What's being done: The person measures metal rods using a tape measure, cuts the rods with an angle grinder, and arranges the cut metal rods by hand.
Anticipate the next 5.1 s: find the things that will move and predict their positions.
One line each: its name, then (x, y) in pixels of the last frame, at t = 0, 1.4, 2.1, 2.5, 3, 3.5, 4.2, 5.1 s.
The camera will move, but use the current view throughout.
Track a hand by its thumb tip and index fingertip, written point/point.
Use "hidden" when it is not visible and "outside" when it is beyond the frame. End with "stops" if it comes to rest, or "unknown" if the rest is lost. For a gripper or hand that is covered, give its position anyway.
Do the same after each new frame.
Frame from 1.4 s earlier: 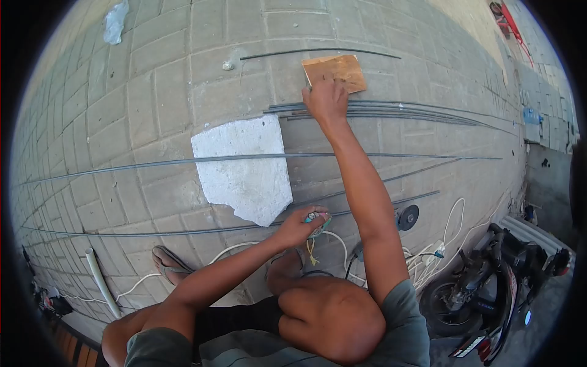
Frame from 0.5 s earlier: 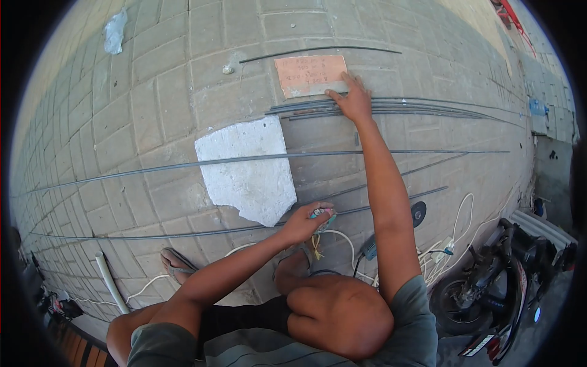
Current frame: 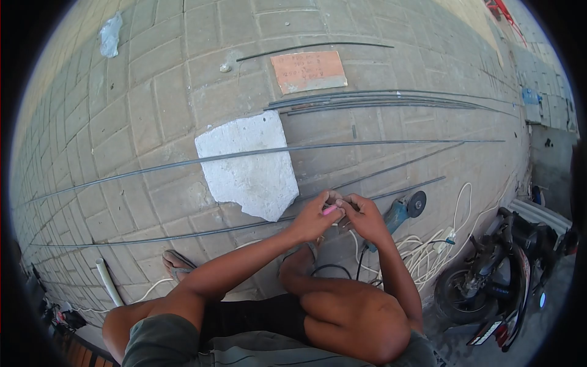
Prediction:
pink and teal tape measure: (333, 210) (320, 218) (340, 219) (317, 222) (324, 221) (341, 219) (261, 220) (316, 219)
left hand: (342, 209)/(341, 199) (326, 219)/(323, 217) (342, 220)/(335, 219) (319, 224)/(314, 224) (324, 222)/(320, 223) (346, 223)/(341, 220) (267, 222)/(265, 226) (322, 222)/(316, 222)
right hand: (338, 203)/(337, 207) (410, 187)/(404, 188) (375, 215)/(367, 206) (459, 189)/(454, 182) (458, 199)/(454, 194) (393, 216)/(391, 209) (496, 185)/(493, 179) (474, 175)/(475, 170)

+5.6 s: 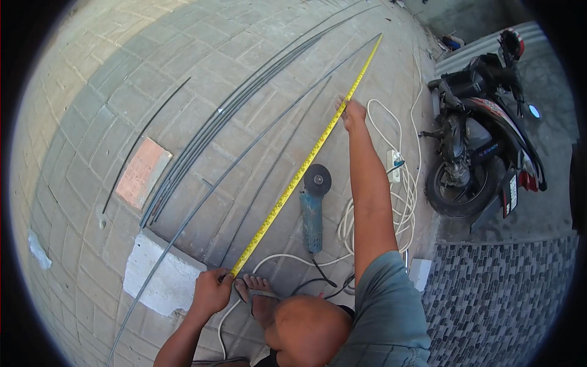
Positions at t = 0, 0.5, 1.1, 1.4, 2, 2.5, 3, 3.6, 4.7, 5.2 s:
pink and teal tape measure: (226, 278) (223, 276) (217, 270) (204, 271) (207, 263) (203, 262) (202, 261) (169, 255) (131, 322) (119, 340)
left hand: (230, 276)/(230, 276) (228, 274)/(229, 273) (220, 268)/(222, 270) (201, 272)/(203, 273) (210, 263)/(211, 263) (206, 261)/(208, 259) (204, 261)/(207, 261) (170, 256)/(170, 258) (132, 323)/(133, 322) (121, 340)/(124, 339)
right hand: (345, 100)/(344, 95) (342, 100)/(340, 97) (343, 98)/(342, 96) (325, 103)/(325, 100) (339, 95)/(337, 91) (338, 93)/(336, 90) (333, 94)/(332, 91) (294, 112)/(294, 112) (159, 236)/(165, 228) (159, 237)/(165, 230)

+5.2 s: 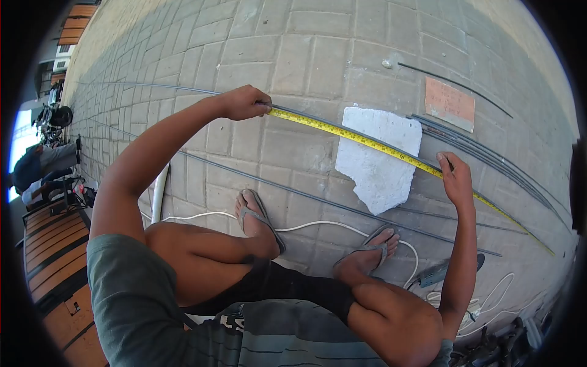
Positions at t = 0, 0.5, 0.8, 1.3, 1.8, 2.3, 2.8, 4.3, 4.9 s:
pink and teal tape measure: (262, 106) (228, 100) (222, 99) (223, 99) (225, 100) (226, 124) (249, 139) (254, 147) (254, 144)
long metal rod: (353, 132) (353, 132) (353, 132) (281, 104) (278, 104) (297, 91) (385, 138) (364, 128) (367, 127)
left hand: (266, 110)/(264, 112) (229, 101)/(229, 103) (224, 101)/(223, 102) (225, 101)/(224, 103) (226, 102)/(226, 102) (225, 126)/(227, 127) (250, 136)/(247, 140) (258, 151)/(257, 152) (257, 146)/(256, 148)
right hand: (441, 157)/(441, 157) (447, 150)/(447, 149) (414, 121)/(415, 119) (271, 102)/(277, 101) (266, 103)/(274, 106) (291, 89)/(300, 93) (445, 167)/(442, 167) (426, 155)/(426, 158) (427, 156)/(427, 156)

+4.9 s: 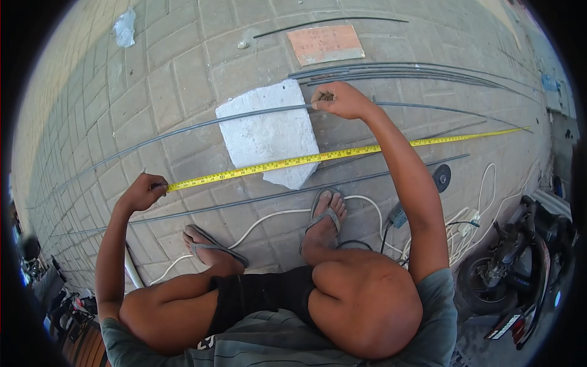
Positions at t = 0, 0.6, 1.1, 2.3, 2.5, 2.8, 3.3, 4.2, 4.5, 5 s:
pink and teal tape measure: (160, 188) (162, 190) (186, 189) (140, 140) (139, 134) (144, 130) (204, 93) stops
teal angle grinder: (402, 211) (402, 211) (402, 211) (402, 211) (402, 211) (402, 211) (416, 197) (337, 118) (300, 134) (354, 178)
left hand: (163, 189)/(165, 190) (167, 192)/(167, 195) (195, 194)/(194, 190) (125, 131)/(129, 108) (121, 122)/(127, 100) (125, 119)/(132, 97) (209, 76)/(201, 62) (341, 234)/(366, 179) (310, 234)/(328, 171) (323, 232)/(333, 193)
right hand: (316, 107)/(317, 106) (432, 151)/(419, 142) (438, 152)/(427, 142) (350, 158)/(353, 152) (348, 159)/(351, 152) (360, 162)/(363, 155) (416, 183)/(422, 184) (336, 120)/(360, 97) (310, 119)/(331, 101) (356, 163)/(353, 158)

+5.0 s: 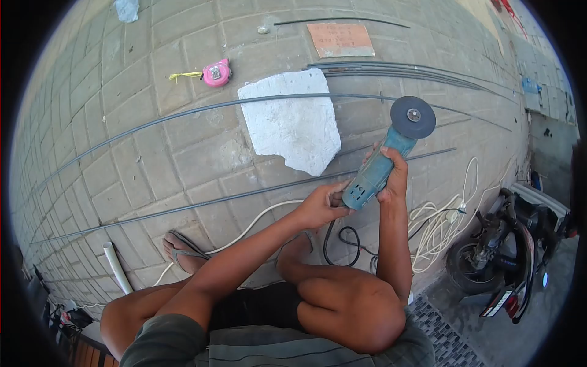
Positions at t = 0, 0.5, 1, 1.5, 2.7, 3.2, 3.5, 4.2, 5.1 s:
teal angle grinder: (382, 162) (406, 138) (365, 118) (367, 119) (342, 134) (340, 138) (339, 137) (331, 137) (332, 142)
left hand: (354, 214)/(358, 178) (285, 96)/(283, 86) (280, 100)/(280, 94) stops
right hand: (384, 148)/(377, 144) (362, 143)/(371, 137) (352, 134)/(360, 127) stops

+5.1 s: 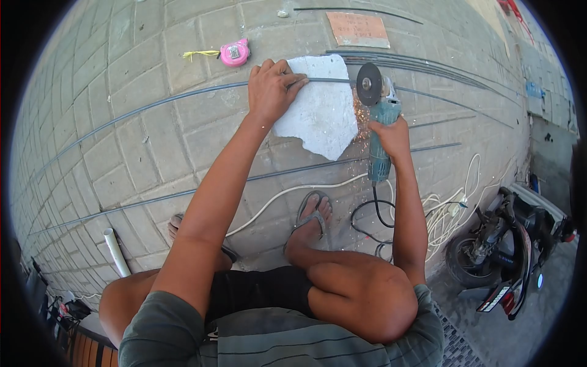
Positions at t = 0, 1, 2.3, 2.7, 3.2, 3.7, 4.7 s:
teal angle grinder: (382, 119) (383, 120) (382, 118) (383, 120) (382, 122) (382, 121) (404, 149)
left hand: (305, 83)/(301, 78) (305, 83)/(302, 78) (305, 83)/(301, 78) (305, 83)/(302, 77) (305, 82)/(301, 78) (305, 83)/(302, 78) (345, 149)/(355, 134)
right hand: (370, 124)/(377, 117) (371, 125)/(377, 118) (371, 122)/(376, 115) (370, 125)/(377, 118) (370, 126)/(376, 121) (370, 125)/(375, 119) (404, 138)/(399, 139)

